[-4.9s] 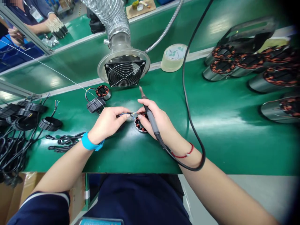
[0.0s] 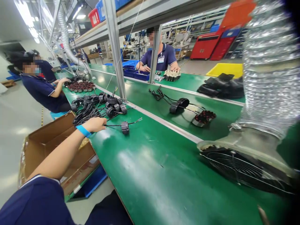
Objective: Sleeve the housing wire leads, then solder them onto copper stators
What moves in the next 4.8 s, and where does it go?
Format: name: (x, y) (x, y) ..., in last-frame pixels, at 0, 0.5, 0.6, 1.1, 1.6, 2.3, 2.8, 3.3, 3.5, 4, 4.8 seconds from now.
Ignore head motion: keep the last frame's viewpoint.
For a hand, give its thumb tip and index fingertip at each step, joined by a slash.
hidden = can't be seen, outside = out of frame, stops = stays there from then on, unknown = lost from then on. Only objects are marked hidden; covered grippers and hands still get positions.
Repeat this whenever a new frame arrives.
black housing with cable: (125, 128) (126, 118) (126, 117) (147, 156) (199, 218) (188, 202) (183, 189) (193, 190) (188, 187) (166, 196) (166, 196)
black housing with cable: hidden hidden hidden (133, 172) outside (165, 219) (166, 210) (165, 219) (163, 211) (148, 218) (148, 218)
thin solder wire: hidden hidden hidden (129, 113) (129, 113) (129, 113) (128, 99) (183, 130) (179, 129) (159, 117) (153, 128)
left hand: (106, 127)/(106, 124) (123, 119)/(122, 113) (124, 118)/(123, 114) (136, 162)/(141, 159) (149, 185)/(143, 184) (120, 150)/(126, 151) (134, 137)/(138, 134) outside/(185, 223) outside/(181, 210) (200, 166)/(191, 165) (195, 171)/(185, 169)

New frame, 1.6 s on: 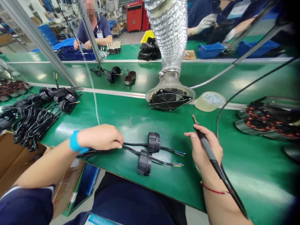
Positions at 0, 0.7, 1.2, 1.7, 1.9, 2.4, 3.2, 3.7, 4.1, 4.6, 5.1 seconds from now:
grey soldering iron: (205, 144) (158, 165) (159, 163) (191, 162) (223, 174) hidden outside (252, 154) (197, 138) (169, 142) (175, 142)
black housing with cable: (154, 142) (149, 139) (143, 133) (148, 129) (146, 130) (137, 145) stops
black housing with cable: (145, 162) (142, 160) (140, 154) (140, 160) (138, 157) (131, 168) stops
copper-wound stator: hidden hidden hidden hidden hidden hidden outside (254, 138) (189, 131) (160, 136) (164, 138)
thin solder wire: (94, 94) (94, 94) (75, 86) (135, 89) (138, 90) (121, 89) (120, 102) (117, 91) (104, 92) (108, 86) (118, 87)
left hand: (123, 147)/(119, 149) (92, 139)/(99, 136) (99, 119)/(103, 115) (160, 149)/(149, 151) (158, 146)/(146, 146) (149, 112)/(145, 116) (148, 118)/(145, 122) (155, 130)/(151, 138) (153, 125)/(150, 126) (153, 129)/(151, 132) (157, 134)/(152, 136)
right hand: (191, 133)/(193, 126) (145, 162)/(147, 146) (149, 158)/(149, 143) (168, 151)/(177, 137) (193, 157)/(202, 145) unknown

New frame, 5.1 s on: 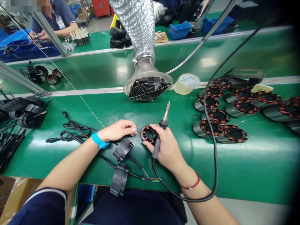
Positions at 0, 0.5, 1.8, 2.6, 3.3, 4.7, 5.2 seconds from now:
grey soldering iron: (159, 136) (159, 135) (172, 147) (168, 145) (206, 151) (201, 153) (199, 153)
black housing with cable: (123, 150) (123, 150) (125, 138) (123, 155) (129, 143) (132, 142) (132, 142)
copper-wound stator: (149, 134) (148, 134) (160, 129) stops
thin solder wire: (75, 90) (77, 91) (74, 92) (83, 95) (86, 95) (95, 99) (96, 99)
left hand: (141, 132)/(136, 135) (140, 138)/(137, 143) (132, 130)/(135, 134) (147, 140)/(142, 147) (148, 126)/(147, 129) (150, 124)/(150, 127) (149, 124)/(150, 127)
right hand: (145, 141)/(149, 125) (144, 140)/(149, 124) (155, 145)/(163, 128) (150, 142)/(159, 128) (187, 140)/(187, 129) (180, 141)/(180, 134) (179, 142)/(180, 134)

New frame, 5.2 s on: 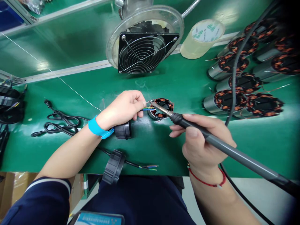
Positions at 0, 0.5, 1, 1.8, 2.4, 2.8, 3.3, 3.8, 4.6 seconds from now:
grey soldering iron: (213, 140) (217, 141) (224, 159) (202, 177) (179, 145) (200, 122) (187, 110) (183, 117) (214, 161)
copper-wound stator: (161, 109) (161, 109) (161, 109) (161, 109) (161, 109) (161, 109) (154, 111) (155, 110) (164, 109)
thin solder wire: (61, 79) (60, 81) (59, 79) (54, 78) (50, 79) (51, 66) (58, 65) (57, 71) (73, 77)
left hand: (144, 105)/(144, 109) (144, 105)/(145, 109) (144, 104)/(145, 109) (139, 104)/(141, 105) (136, 103)/(138, 104) (141, 102)/(141, 104) (148, 105)/(149, 110) (145, 104)/(142, 111) (146, 109)/(144, 118)
right hand: (183, 126)/(185, 115) (190, 128)/(193, 115) (214, 147)/(197, 140) (168, 154)/(175, 147) (155, 134)/(157, 128) (172, 115)/(176, 98) (156, 106)/(166, 88) (156, 110)/(166, 94) (176, 143)/(187, 136)

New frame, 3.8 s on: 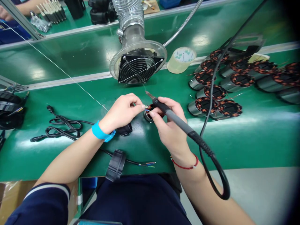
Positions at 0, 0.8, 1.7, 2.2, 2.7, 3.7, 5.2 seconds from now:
grey soldering iron: (173, 117) (199, 150) (200, 149) (180, 124) (163, 126) (172, 126) (194, 147)
copper-wound stator: (151, 113) (158, 112) (158, 112) (156, 112) (152, 112) (154, 113) (157, 108)
thin solder wire: (73, 79) (86, 84) (88, 86) (86, 85) (77, 81) (76, 74) (86, 86)
left hand: (143, 108)/(141, 113) (144, 112)/(142, 119) (144, 111)/(142, 118) (145, 110)/(142, 117) (143, 110)/(143, 117) (143, 114)/(146, 119) (143, 111)/(146, 116)
right hand: (152, 112)/(160, 99) (170, 140)/(178, 132) (171, 138)/(180, 129) (163, 117)/(160, 105) (151, 118)/(152, 105) (155, 122)/(155, 108) (170, 138)/(177, 130)

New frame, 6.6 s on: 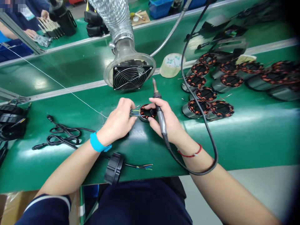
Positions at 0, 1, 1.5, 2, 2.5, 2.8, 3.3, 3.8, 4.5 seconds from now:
grey soldering iron: (160, 116) (156, 120) (154, 118) (152, 116) (162, 117) (162, 118) (151, 123) (157, 119) (156, 133)
black housing with cable: hidden (121, 129) (121, 129) (120, 131) (121, 130) (121, 131) (121, 134) (107, 122) (92, 112)
copper-wound stator: (147, 113) (148, 117) (146, 118) (146, 121) (150, 121) (150, 120) (147, 120) (123, 112) (95, 92)
thin solder wire: (66, 89) (70, 77) (67, 79) (68, 83) (58, 85) (62, 82) (62, 86) (29, 92) (14, 95)
left hand: (134, 116)/(136, 112) (138, 115)/(136, 117) (135, 112)/(134, 114) (139, 114)/(137, 116) (137, 119)/(132, 120) (141, 121)/(137, 122) (142, 119)/(135, 124) (113, 102)/(113, 107) (130, 126)/(128, 115)
right hand: (150, 119)/(147, 101) (148, 123)/(144, 106) (146, 116)/(143, 103) (143, 113)/(141, 102) (154, 117)/(152, 101) (155, 116)/(151, 102) (142, 125)/(141, 107) (146, 118)/(145, 105) (139, 132)/(140, 115)

